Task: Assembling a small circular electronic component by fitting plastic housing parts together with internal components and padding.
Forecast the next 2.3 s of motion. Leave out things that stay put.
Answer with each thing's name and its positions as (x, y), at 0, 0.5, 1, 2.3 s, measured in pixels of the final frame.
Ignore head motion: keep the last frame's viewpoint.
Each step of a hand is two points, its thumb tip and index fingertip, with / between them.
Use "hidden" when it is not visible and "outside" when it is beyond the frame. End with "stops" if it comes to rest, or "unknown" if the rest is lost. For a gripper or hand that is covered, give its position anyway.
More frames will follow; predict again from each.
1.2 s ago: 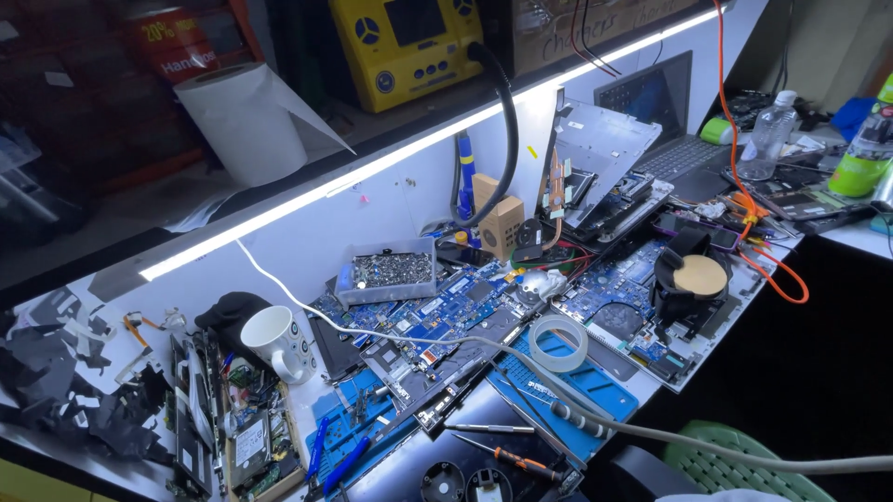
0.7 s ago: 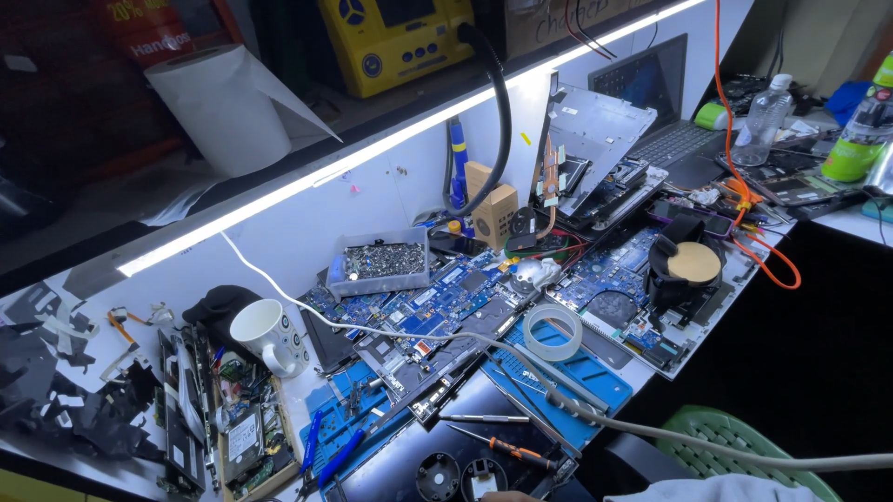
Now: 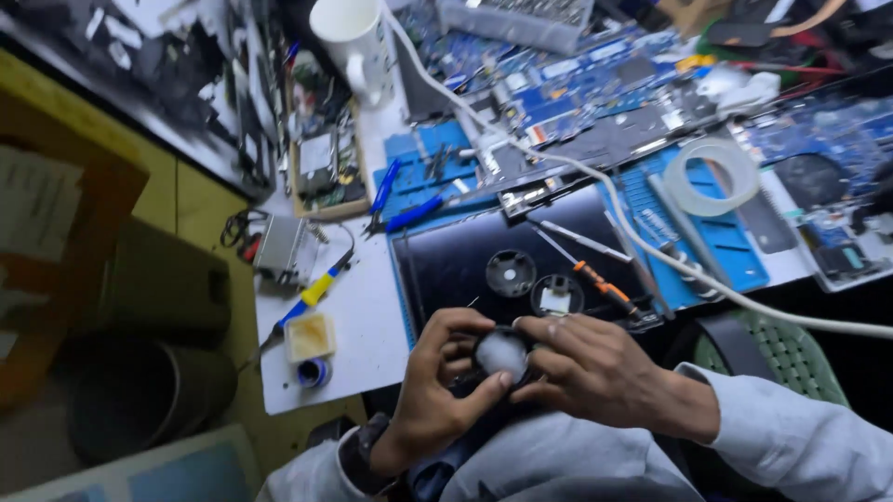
round black housing with white padding: (501, 356) (495, 360) (500, 367) (581, 312)
left hand: (513, 376)/(494, 330) (503, 374)/(488, 330) (507, 385)/(496, 340) outside/(414, 425)
right hand: (513, 400)/(537, 360) (514, 395)/(516, 358) (523, 397)/(503, 355) (550, 273)/(553, 284)

